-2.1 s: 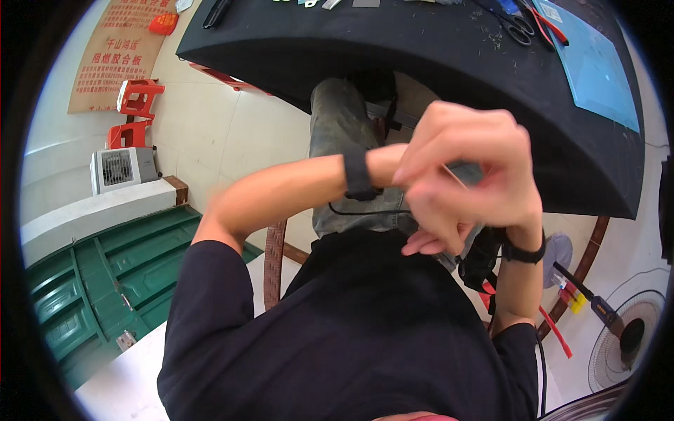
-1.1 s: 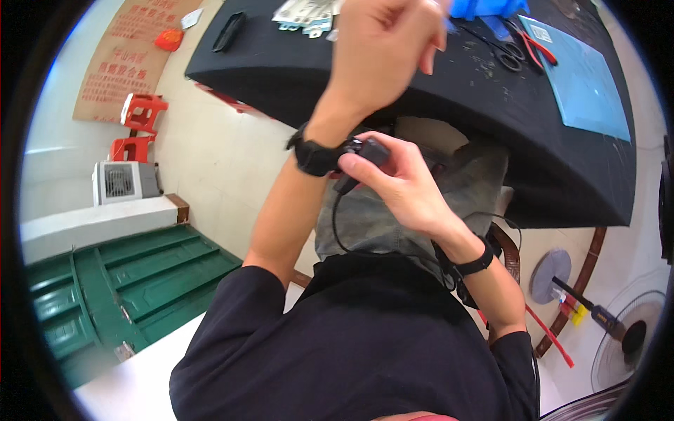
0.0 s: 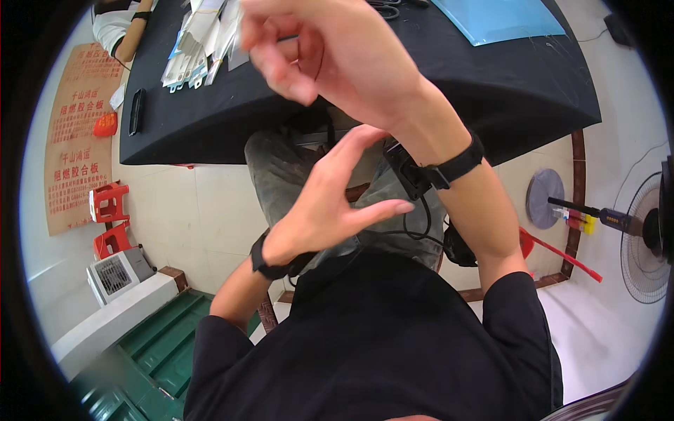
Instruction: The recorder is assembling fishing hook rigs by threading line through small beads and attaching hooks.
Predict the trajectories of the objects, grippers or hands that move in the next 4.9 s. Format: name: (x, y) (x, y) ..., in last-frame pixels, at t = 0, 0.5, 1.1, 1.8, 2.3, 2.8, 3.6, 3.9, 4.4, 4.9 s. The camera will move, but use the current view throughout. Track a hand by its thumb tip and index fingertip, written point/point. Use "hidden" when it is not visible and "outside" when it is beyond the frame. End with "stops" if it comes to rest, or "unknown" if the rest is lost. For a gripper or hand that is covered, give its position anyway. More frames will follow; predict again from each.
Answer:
left hand: (399, 200)/(395, 138) (409, 188)/(398, 132) (382, 192)/(358, 171) (386, 222)/(386, 212) (384, 213)/(395, 199) (380, 213)/(390, 201) (377, 150)/(386, 156) (387, 191)/(386, 187) (290, 141)/(297, 142) (448, 175)/(433, 128)
right hand: (254, 10)/(246, 52) (281, 63)/(294, 63) (287, 136)/(307, 142) (335, 205)/(340, 221) (322, 200)/(327, 208) (313, 161)/(336, 182) (322, 177)/(321, 167) (313, 202)/(309, 182) (310, 138)/(316, 145) outside

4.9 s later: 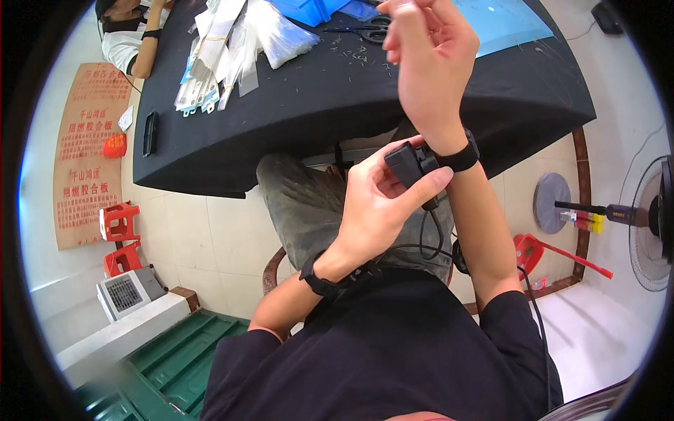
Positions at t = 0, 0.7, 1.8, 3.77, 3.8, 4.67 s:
left hand: (448, 186)/(432, 143) (472, 222)/(466, 199) outside outside outside unknown
right hand: outside/(390, 10) outside/(419, 3) outside outside stops

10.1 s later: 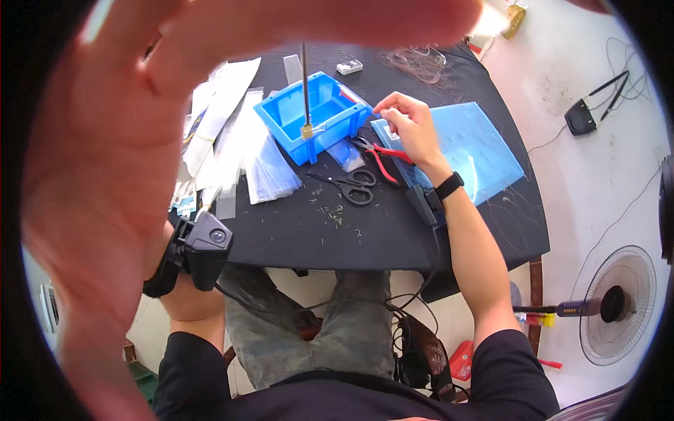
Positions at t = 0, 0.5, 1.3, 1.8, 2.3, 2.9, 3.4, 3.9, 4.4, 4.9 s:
blue plastic bin with metal rod: (313, 116) (313, 116) (318, 111) (324, 87) (307, 83) (313, 117) (315, 117) (330, 134) stops
thin fishing line with hook: hidden hidden hidden hidden hidden hidden hidden hidden (439, 72) (467, 77)
left hand: (142, 300)/(178, 172) (257, 26)/(267, 7) (286, 62)/(289, 52) (302, 60)/(302, 54) (247, 42)/(255, 42) (272, 55)/(278, 57) (270, 58)/(276, 62) (272, 55)/(268, 47) (272, 53)/(271, 47) (362, 87)/(368, 60)
right hand: (384, 112)/(377, 114) (381, 114)/(375, 111) (358, 121)/(370, 106) (362, 103)/(369, 96) (436, 84)/(436, 83) (417, 132)/(422, 127) (432, 138)/(440, 132) (426, 92)/(428, 93) (439, 74)/(434, 72) (480, 90)/(466, 91)

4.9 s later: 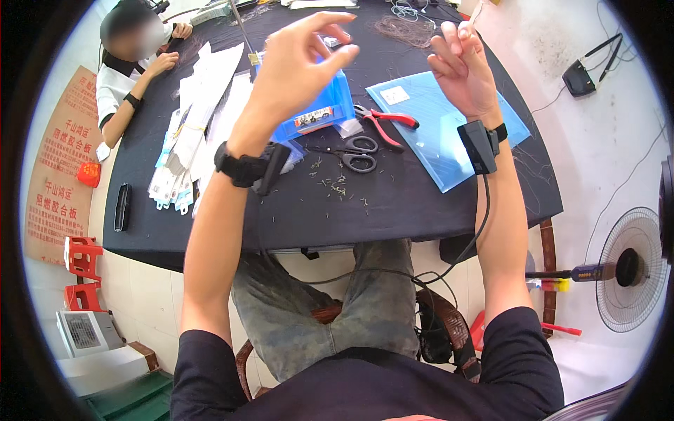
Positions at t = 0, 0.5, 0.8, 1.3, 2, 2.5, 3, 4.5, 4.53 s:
thin fishing line with hook: (461, 29) (384, 45) (368, 18) (371, 14) (389, 21) (378, 12) (365, 5) (309, 115) (309, 115)
left hand: (350, 50)/(353, 22) (377, 46)/(381, 40) (359, 20)/(362, 15) (355, 12)/(361, 9) (375, 25)/(380, 20) (366, 13)/(374, 14) (349, 2)/(359, 4) outside outside
right hand: (477, 42)/(462, 43) (447, 55)/(435, 63) (405, 55)/(402, 62) (373, 77)/(377, 78) (366, 88)/(371, 87) (366, 87)/(369, 85) (363, 92)/(361, 86) (329, 115)/(320, 113) (330, 115)/(319, 112)

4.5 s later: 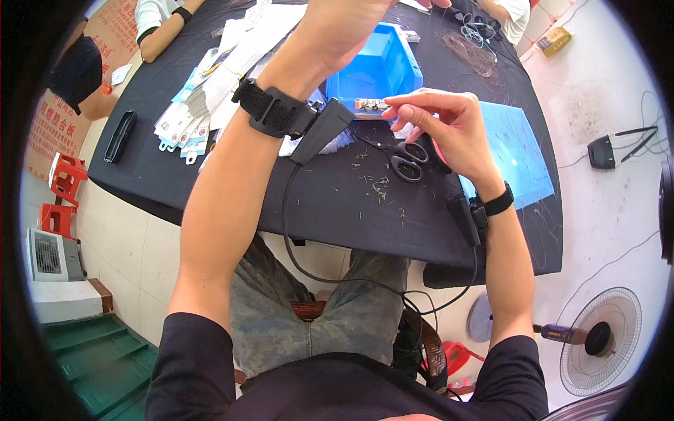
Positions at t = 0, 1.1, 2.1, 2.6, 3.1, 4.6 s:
red-handled pliers: (437, 151) (437, 151) (437, 151) (437, 151) (446, 138) (473, 89)
thin fishing line with hook: (385, 102) (460, 74) (451, 80) (444, 72) (440, 42) (443, 20)
left hand: outside outside (450, 82)/(455, 71) (438, 69)/(443, 62) (436, 41)/(433, 39) (431, 14)/(439, 19)
right hand: (400, 110)/(387, 103) (461, 80)/(460, 82) (451, 89)/(455, 88) (447, 84)/(449, 76) (438, 162)/(446, 126) (465, 99)/(462, 94)

